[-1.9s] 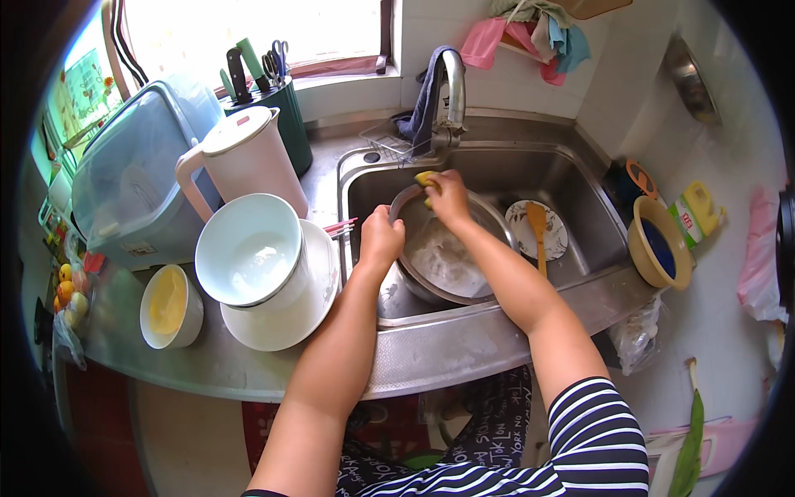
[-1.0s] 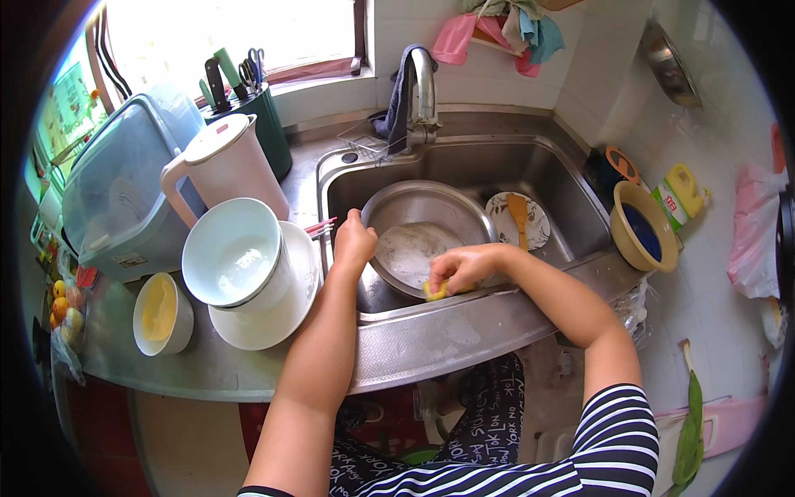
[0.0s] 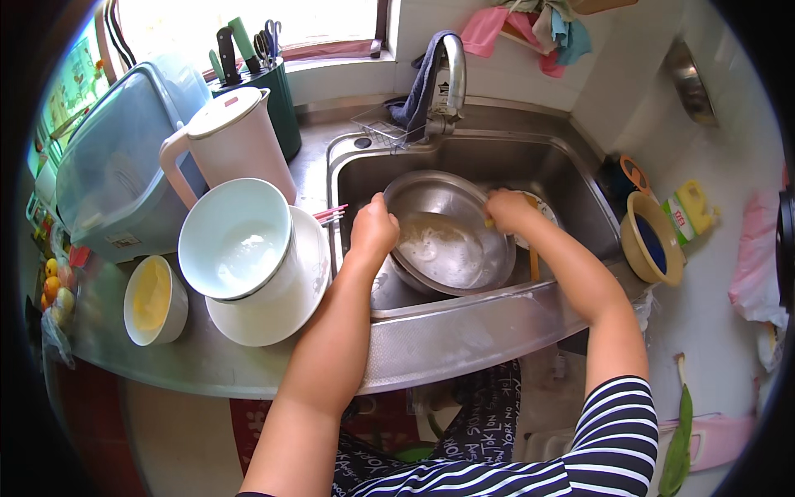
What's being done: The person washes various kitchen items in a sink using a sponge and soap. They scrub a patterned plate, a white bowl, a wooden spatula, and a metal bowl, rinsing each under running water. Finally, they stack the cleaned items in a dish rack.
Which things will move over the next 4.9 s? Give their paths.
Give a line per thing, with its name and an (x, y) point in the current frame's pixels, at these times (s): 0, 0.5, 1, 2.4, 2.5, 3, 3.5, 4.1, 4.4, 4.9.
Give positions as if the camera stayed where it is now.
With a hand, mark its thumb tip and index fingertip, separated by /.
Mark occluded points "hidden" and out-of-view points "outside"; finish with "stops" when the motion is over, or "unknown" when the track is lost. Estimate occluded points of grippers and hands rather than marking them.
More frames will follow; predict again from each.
large stainless steel basin: (447, 234) (445, 232) (443, 232) (443, 227) (443, 232) (447, 233) (444, 228) (438, 221) (439, 202) (453, 177)
yellow and green sponge: (491, 221) (494, 222) (496, 222) hidden hidden (397, 208) (424, 200) (466, 190) (478, 176) hidden
left hand: (388, 214)/(380, 201) (385, 215)/(377, 198) (384, 217)/(375, 206) (386, 213)/(377, 206) (386, 211)/(377, 201) (385, 212)/(381, 202) (387, 203)/(380, 192) (418, 206)/(422, 190) (417, 202)/(421, 188) (431, 207)/(437, 196)
right hand: (500, 222)/(493, 218) (396, 256)/(390, 251) (467, 227)/(469, 222) (461, 247)/(451, 236) (467, 271)/(459, 265) (405, 218)/(401, 199) (428, 286)/(434, 291) (468, 168)/(455, 171) (473, 176)/(471, 165) (478, 176)/(485, 188)

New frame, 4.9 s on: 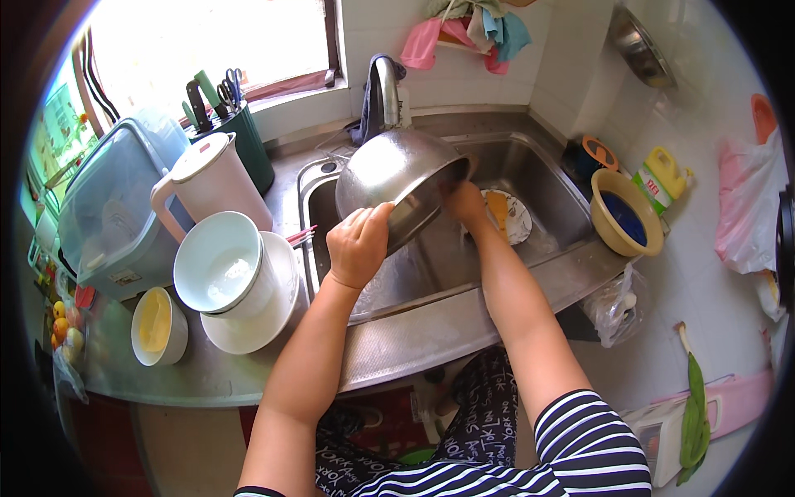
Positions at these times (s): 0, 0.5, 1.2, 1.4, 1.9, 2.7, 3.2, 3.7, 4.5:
large stainless steel basin: (400, 186) (405, 179) (418, 220) (413, 226) (399, 240) (388, 243) stops
yellow and green sponge: hidden hidden hidden hidden hidden (450, 159) (422, 130) (429, 128) (429, 128)
left hand: (385, 216)/(387, 205) (401, 229)/(410, 216) (374, 212)/(367, 200) (366, 214)/(358, 206) (384, 245)/(380, 234) (389, 260)/(380, 258) (387, 264)/(380, 258) (381, 260)/(373, 255) (380, 264)/(374, 260)
right hand: (438, 182)/(449, 192) (440, 185)/(445, 188) (460, 193)/(469, 189) (458, 204)/(470, 204) (448, 212)/(457, 213) (455, 154)/(457, 154) (426, 129)/(424, 127) (415, 142)/(405, 135) (488, 238)/(501, 232)

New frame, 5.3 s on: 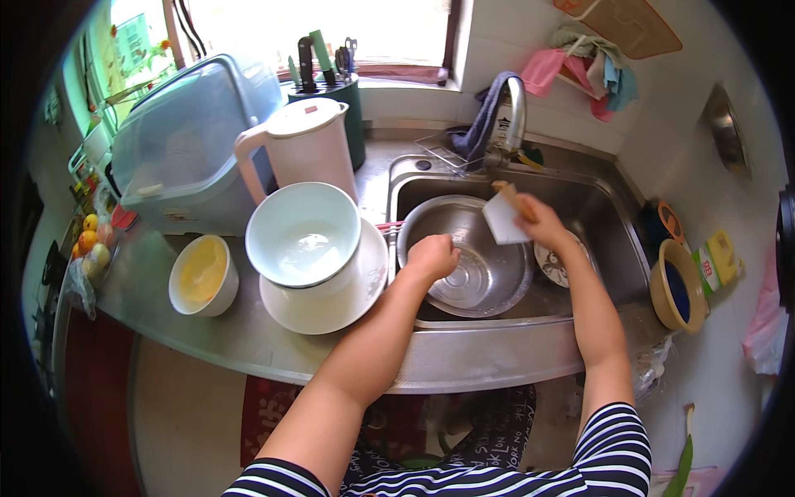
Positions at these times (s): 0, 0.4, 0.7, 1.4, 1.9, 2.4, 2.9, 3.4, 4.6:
wooden spatula: (515, 203) (506, 226) stops
white plastic scraper: (504, 221) (456, 288) (456, 288) (456, 288) (456, 288) hidden hidden hidden hidden
stack of pale blue bowls: (303, 236) (303, 236) (303, 236) (405, 159) (480, 246) (469, 256) (480, 275) (470, 276) (461, 287)
white deep plate: (324, 280) (324, 280) (324, 280) (324, 280) (324, 280) (324, 280) (324, 280) (324, 280) (339, 253)
left hand: (457, 252)/(449, 253) (449, 264)/(445, 262) (455, 251)/(453, 241) (443, 254)/(445, 255) (425, 206)/(431, 208) (447, 233)/(435, 228) (445, 266)/(439, 258) (439, 263)/(438, 258) (440, 216)/(430, 209)
right hand: (515, 218)/(515, 199) (476, 264)/(467, 242) (338, 232)/(350, 217) (446, 189)/(423, 177) (509, 256)/(493, 256) (492, 252)/(481, 228) (502, 270)/(485, 252) (486, 272)/(477, 258) (401, 223)/(401, 226)

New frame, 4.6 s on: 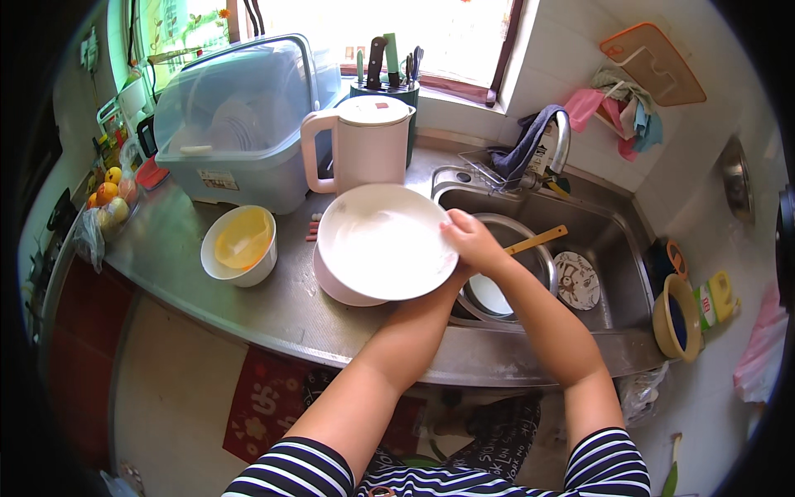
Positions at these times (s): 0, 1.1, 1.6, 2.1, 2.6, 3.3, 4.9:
white deep plate: (388, 242) (494, 224) (495, 225) (496, 225) (486, 212) (489, 216) (496, 223)
white bowl with yellow strainer: (240, 245) (240, 245) (234, 248) (273, 204) (573, 242) (494, 276) (492, 291)
pink deep plate: (352, 280) (352, 280) (352, 280) (352, 280) (352, 280) (352, 280) (598, 245)
left hand: (470, 226)/(460, 219) (482, 235)/(491, 229) (484, 233)/(491, 229) (479, 232)/(486, 232) (470, 222)/(476, 222) stops
right hand: (441, 225)/(439, 228) (300, 269)/(282, 207) (262, 279)/(262, 249) (309, 241)/(313, 222) (592, 278)/(600, 262) (513, 304)/(517, 290) (630, 244)/(622, 242)

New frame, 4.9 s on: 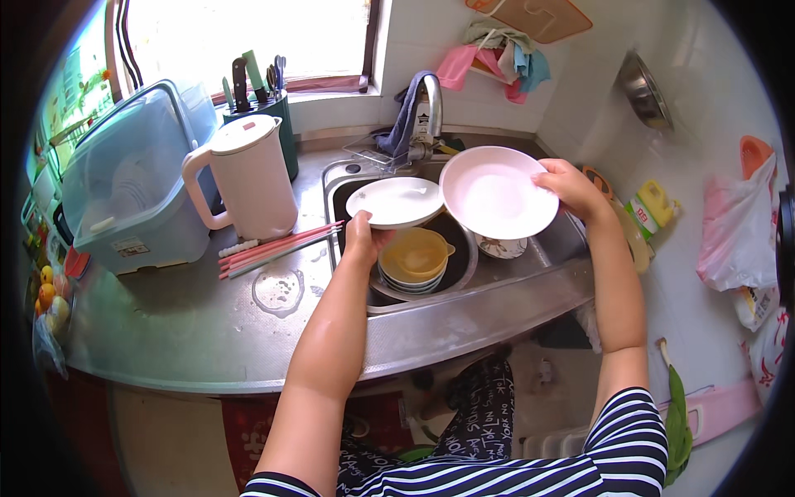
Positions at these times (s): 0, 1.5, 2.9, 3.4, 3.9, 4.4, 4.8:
white deep plate: (395, 203) (423, 219) (433, 221) (443, 223) (432, 234) (427, 232) (423, 204)
pink deep plate: (498, 193) hidden hidden hidden (455, 264) stops
bunch of pink chopsticks: (278, 250) (278, 250) (308, 266) (335, 220) (415, 188) (387, 210) (379, 239)
left hand: (370, 213)/(379, 209) (404, 226)/(402, 219) (402, 226)/(381, 237) (414, 220)/(415, 221) (409, 226)/(419, 230) (404, 231)/(410, 230) (390, 218)/(396, 213)
right hand: (538, 181)/(530, 182) (304, 242)/(278, 229) (333, 264)/(315, 254) (348, 227)/(333, 223) (402, 202)/(404, 200) (393, 204)/(384, 204) (505, 170)/(502, 165)

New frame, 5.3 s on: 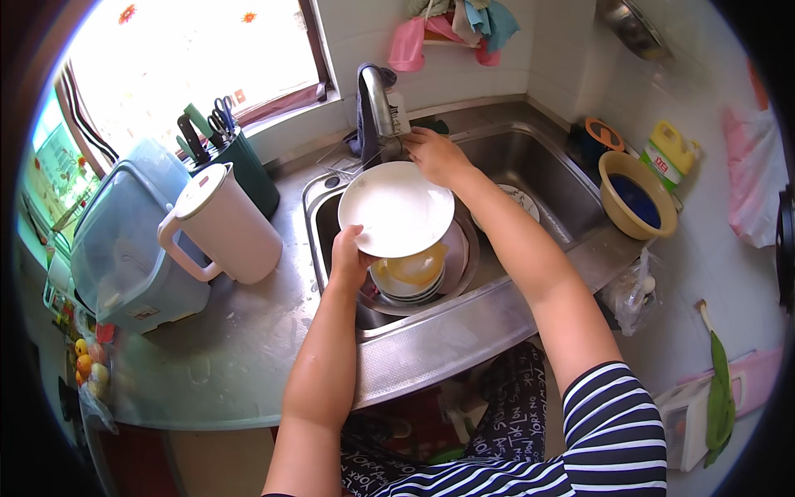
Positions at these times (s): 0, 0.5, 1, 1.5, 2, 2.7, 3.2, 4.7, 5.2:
white deep plate: (396, 209) (396, 214) (397, 212) (397, 210) (383, 210) (372, 194) (375, 198) (396, 221) (371, 200)
left hand: (358, 226)/(368, 222) (357, 225)/(367, 221) (356, 225)/(370, 220) (356, 225)/(369, 220) (338, 213)/(358, 207) (379, 238)/(376, 219) (387, 238)/(383, 218) (348, 215)/(377, 216) (391, 231)/(381, 215)
right hand: (414, 152)/(408, 143) (417, 149)/(409, 140) (418, 148)/(410, 140) (421, 144)/(412, 138) (425, 181)/(431, 190) (408, 210)/(414, 210) (414, 205)/(424, 203) (424, 202)/(427, 181) (410, 210)/(407, 211)

